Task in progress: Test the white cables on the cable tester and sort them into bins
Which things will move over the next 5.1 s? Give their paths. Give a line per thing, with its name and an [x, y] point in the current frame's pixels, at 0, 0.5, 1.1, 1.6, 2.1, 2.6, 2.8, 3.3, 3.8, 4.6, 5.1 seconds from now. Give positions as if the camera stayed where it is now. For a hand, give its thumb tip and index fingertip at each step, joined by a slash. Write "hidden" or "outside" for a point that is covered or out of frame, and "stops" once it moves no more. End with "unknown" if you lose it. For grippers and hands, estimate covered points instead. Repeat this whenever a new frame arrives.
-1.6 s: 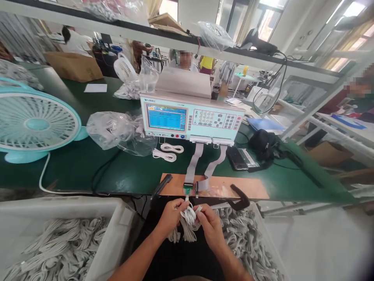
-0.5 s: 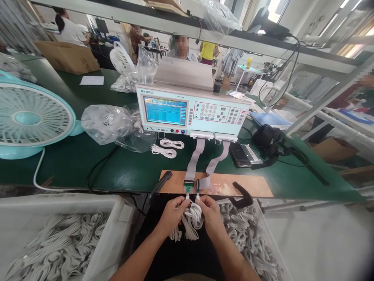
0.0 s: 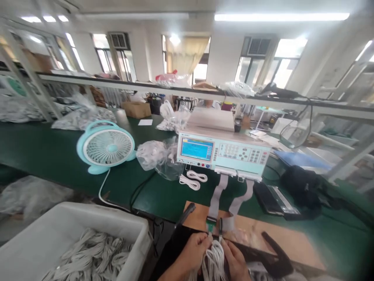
coiled white cable: [207, 270] [206, 262] outside outside outside outside [222, 266] [221, 265] [222, 263] [219, 264] [219, 259]
coiled white cable: hidden hidden outside outside outside outside outside outside [198, 279] [205, 279] [206, 268]
left hand: [213, 234]/[211, 250] [216, 233]/[209, 249] [217, 259]/[217, 271] [228, 280]/[231, 273] outside [221, 261]/[221, 271] [219, 250]/[218, 257] [213, 244]/[212, 257] [212, 239]/[210, 254] [214, 238]/[212, 252] [214, 232]/[211, 248]
right hand: [221, 240]/[218, 247] [221, 238]/[217, 243] outside outside outside/[226, 273] [226, 269]/[225, 278] [223, 248]/[222, 257] [220, 240]/[219, 249] [220, 237]/[218, 246] stops

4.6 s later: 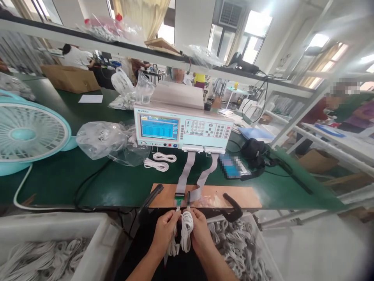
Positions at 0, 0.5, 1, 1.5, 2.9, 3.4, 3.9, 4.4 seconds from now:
coiled white cable: [186, 230] [186, 227] [211, 245] hidden hidden hidden hidden hidden
coiled white cable: [173, 247] [174, 238] [181, 261] [192, 248] [190, 247] [186, 241] [189, 241] [184, 240]
left hand: [182, 211]/[180, 223] [181, 206]/[179, 220] [187, 223]/[189, 230] [186, 219]/[185, 233] [187, 231]/[187, 230] [184, 219]/[182, 227] [183, 219]/[178, 232] [179, 215]/[177, 226]
right hand: [188, 209]/[185, 215] [187, 211]/[186, 214] [211, 223]/[211, 233] [202, 266]/[198, 247] [190, 224]/[188, 219] [188, 215]/[186, 220] [188, 214]/[187, 220] [188, 211]/[188, 219]

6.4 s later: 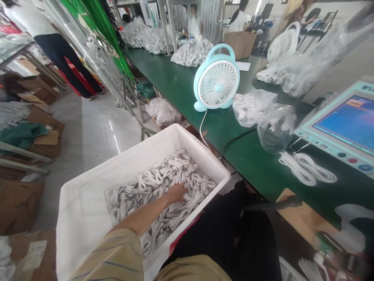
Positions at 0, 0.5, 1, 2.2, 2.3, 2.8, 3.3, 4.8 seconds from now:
coiled white cable: hidden hidden [257, 230] outside outside outside outside outside
coiled white cable: hidden hidden [241, 267] outside outside outside outside outside

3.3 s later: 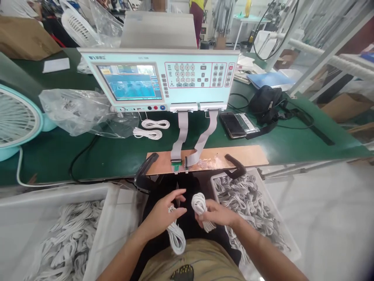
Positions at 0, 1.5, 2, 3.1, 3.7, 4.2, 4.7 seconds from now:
coiled white cable: [202, 211] [188, 211] [188, 199] [183, 189] stops
coiled white cable: [175, 233] [181, 239] [183, 218] [183, 208] [185, 207] [176, 200] [187, 203]
left hand: [184, 209]/[188, 194] [185, 209]/[185, 210] [186, 189]/[185, 194] [177, 177]/[177, 187] [177, 176]/[180, 184] [178, 173]/[177, 183] unknown
right hand: [198, 217]/[197, 219] [195, 200]/[195, 201] [188, 185]/[189, 189] [184, 174]/[186, 182] [184, 174]/[184, 180] [183, 176]/[181, 177] [183, 176]/[185, 181]

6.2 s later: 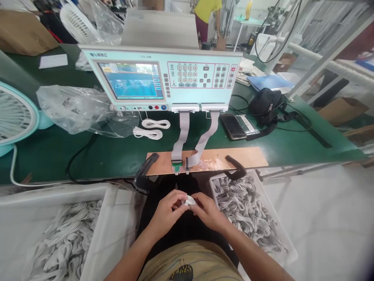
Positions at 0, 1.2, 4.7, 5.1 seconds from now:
coiled white cable: [189, 201] [186, 195] [177, 188] [179, 187]
coiled white cable: hidden hidden [161, 212] [175, 200]
coiled white cable: hidden hidden [168, 220] [176, 207]
left hand: [187, 206]/[190, 203] [182, 187]/[185, 185] [164, 187]/[170, 191] [180, 179]/[179, 183]
right hand: [192, 205]/[190, 203] [187, 179]/[186, 183] [182, 175]/[179, 177] [186, 178]/[186, 185]

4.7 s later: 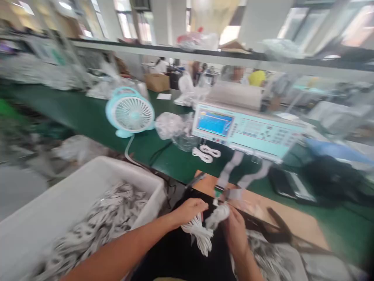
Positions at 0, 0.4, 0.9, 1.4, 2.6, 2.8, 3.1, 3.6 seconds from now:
coiled white cable: [199, 229] [213, 225] [232, 262] [226, 263] [225, 231] [223, 228] [224, 227] [228, 227]
coiled white cable: [202, 241] [213, 234] [227, 266] [222, 275] [212, 248] [208, 246] [214, 244] [221, 245]
left hand: [209, 207]/[210, 214] [223, 208]/[219, 211] [233, 235]/[228, 248] [225, 244]/[225, 246] [220, 227]/[223, 225] [219, 229]/[221, 221] [220, 218]/[221, 221] [225, 214]/[224, 224]
right hand: [227, 205]/[222, 205] [229, 210]/[227, 217] [289, 275]/[287, 279] [227, 257]/[227, 255] [229, 214]/[227, 217] [229, 212]/[227, 216] [229, 212]/[228, 218] [230, 209]/[229, 216]

